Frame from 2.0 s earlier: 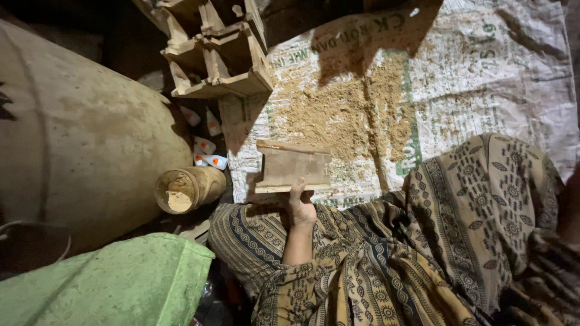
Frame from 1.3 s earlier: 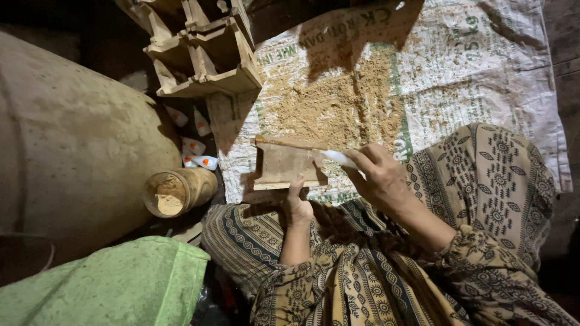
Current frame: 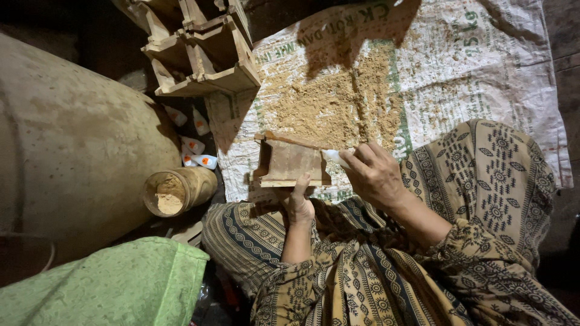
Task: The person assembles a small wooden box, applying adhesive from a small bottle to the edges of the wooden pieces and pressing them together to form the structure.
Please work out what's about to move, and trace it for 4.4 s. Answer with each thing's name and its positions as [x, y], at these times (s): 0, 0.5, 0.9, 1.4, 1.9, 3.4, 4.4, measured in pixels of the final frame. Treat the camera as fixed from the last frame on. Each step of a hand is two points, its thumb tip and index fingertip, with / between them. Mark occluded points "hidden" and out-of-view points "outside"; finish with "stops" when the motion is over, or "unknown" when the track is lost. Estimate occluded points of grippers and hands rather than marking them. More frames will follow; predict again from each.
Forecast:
small white glue bottle: [336, 158] [337, 157] [340, 156] [352, 155] [512, 89] hidden outside
small wooden box: [291, 161] [292, 161] [292, 162] [293, 161] [262, 150] [284, 148] [331, 106]
left hand: [311, 177]/[301, 177] [312, 178]/[303, 177] [307, 175]/[300, 176] [306, 177]/[292, 179] [268, 170]/[273, 165] [307, 180]/[287, 174] [258, 128]/[250, 123]
right hand: [349, 163]/[344, 158] [349, 161]/[344, 158] [350, 162]/[348, 159] [359, 160]/[357, 154] [489, 100]/[500, 95] [336, 169]/[332, 155] [366, 118]/[364, 114]

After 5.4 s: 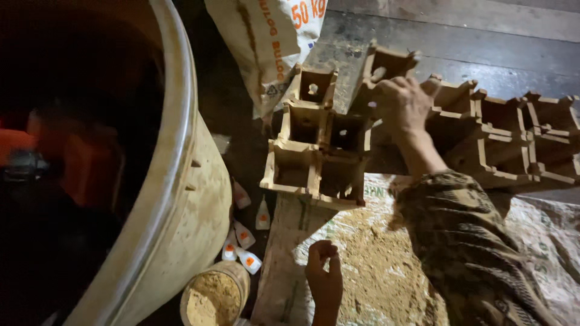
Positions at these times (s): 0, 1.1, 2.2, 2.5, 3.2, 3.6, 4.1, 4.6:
small wooden box: [382, 80] [360, 101] stops
small wooden box: [491, 158] [474, 155] [350, 272] [334, 262] [338, 261] [358, 269] [358, 282] [371, 287]
left hand: [333, 253]/[333, 245] [341, 251]/[334, 244] [363, 308]/[338, 289] [332, 284]/[312, 280] [330, 277]/[315, 276] [337, 272]/[326, 283] [332, 271]/[327, 266] [348, 303]/[345, 277]
right hand: [379, 86]/[380, 88] [500, 179]/[492, 168] [440, 271]/[452, 251] outside/[332, 299] outside/[350, 295] [412, 289]/[423, 264] [405, 297]/[408, 293] [434, 291]/[436, 292]

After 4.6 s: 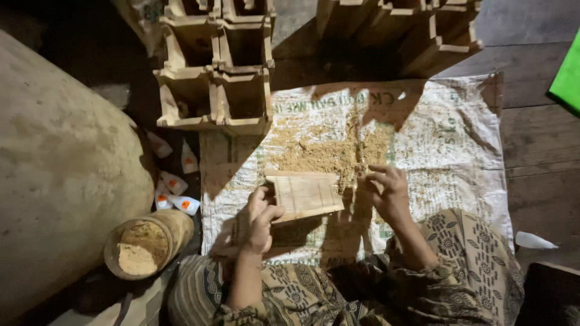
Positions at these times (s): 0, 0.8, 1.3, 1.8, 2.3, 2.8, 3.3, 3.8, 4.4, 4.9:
left hand: [282, 213]/[278, 192] [288, 224]/[286, 207] [309, 215]/[288, 207] [311, 217]/[291, 209] [307, 213]/[286, 203] [307, 215]/[288, 205] [307, 209]/[287, 206] [305, 208]/[285, 204] [306, 213]/[288, 203] [306, 213]/[287, 204]
right hand: [364, 184]/[366, 184] [347, 188]/[353, 179] [344, 190]/[351, 180] [344, 190]/[353, 181] [335, 206]/[342, 180] [322, 207]/[325, 184] [355, 195]/[357, 199] [321, 179]/[324, 174] [321, 196]/[326, 175] [305, 206]/[303, 187]

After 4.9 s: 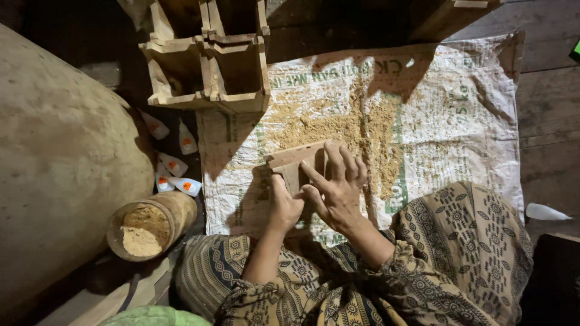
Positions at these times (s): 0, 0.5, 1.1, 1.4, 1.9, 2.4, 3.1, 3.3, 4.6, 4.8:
small wooden box: [304, 167] [312, 164] [310, 166] [309, 165] [310, 164] [309, 162] [317, 164] stops
left hand: [310, 190]/[290, 181] [314, 191]/[288, 169] [312, 199]/[290, 177] [305, 199]/[294, 174] [311, 200]/[293, 173] [310, 193]/[298, 175] [319, 197]/[295, 172] stops
right hand: [309, 183]/[306, 163] [362, 173]/[364, 168] [325, 151]/[333, 156] [298, 174]/[300, 155] [315, 172]/[318, 149] [292, 184]/[287, 159] [374, 178]/[368, 172] [368, 183]/[367, 181] [365, 152]/[365, 154] [371, 181]/[371, 175]

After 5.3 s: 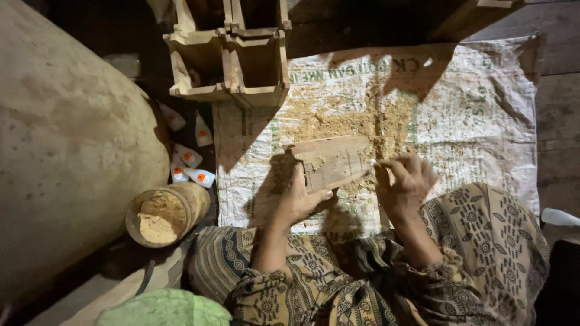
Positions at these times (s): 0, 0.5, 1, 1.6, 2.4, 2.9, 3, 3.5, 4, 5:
left hand: [330, 200]/[310, 177] [329, 206]/[312, 175] [321, 210]/[312, 175] [313, 207]/[314, 177] [312, 205]/[309, 183] [315, 203]/[303, 173] [323, 202]/[310, 176] [318, 202]/[307, 182] [326, 200]/[311, 181] [323, 197]/[312, 174]
right hand: [380, 165]/[381, 169] [307, 179]/[305, 156] [303, 181]/[300, 153] [316, 177]/[312, 158] [321, 143]/[318, 132] [316, 133]/[318, 121] [341, 125]/[343, 113] [325, 159]/[338, 137] [350, 158]/[369, 126] [325, 178]/[327, 158]

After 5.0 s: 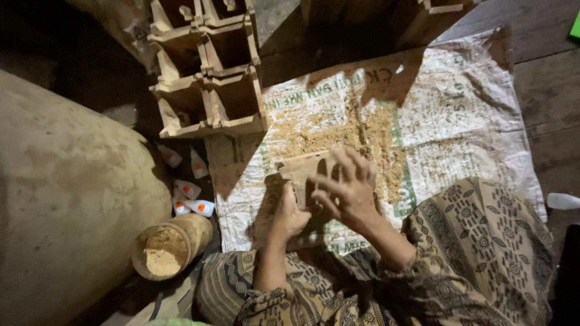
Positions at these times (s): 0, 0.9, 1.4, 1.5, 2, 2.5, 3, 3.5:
left hand: [314, 211]/[301, 190] [303, 215]/[300, 192] [307, 212]/[294, 185] [320, 209]/[301, 188] stops
right hand: [312, 193]/[312, 173] [304, 173]/[299, 158] [315, 142]/[313, 137] [345, 140]/[343, 139] [364, 171]/[366, 171] [357, 162]/[360, 149] [353, 156]/[353, 144] [364, 171]/[367, 169]

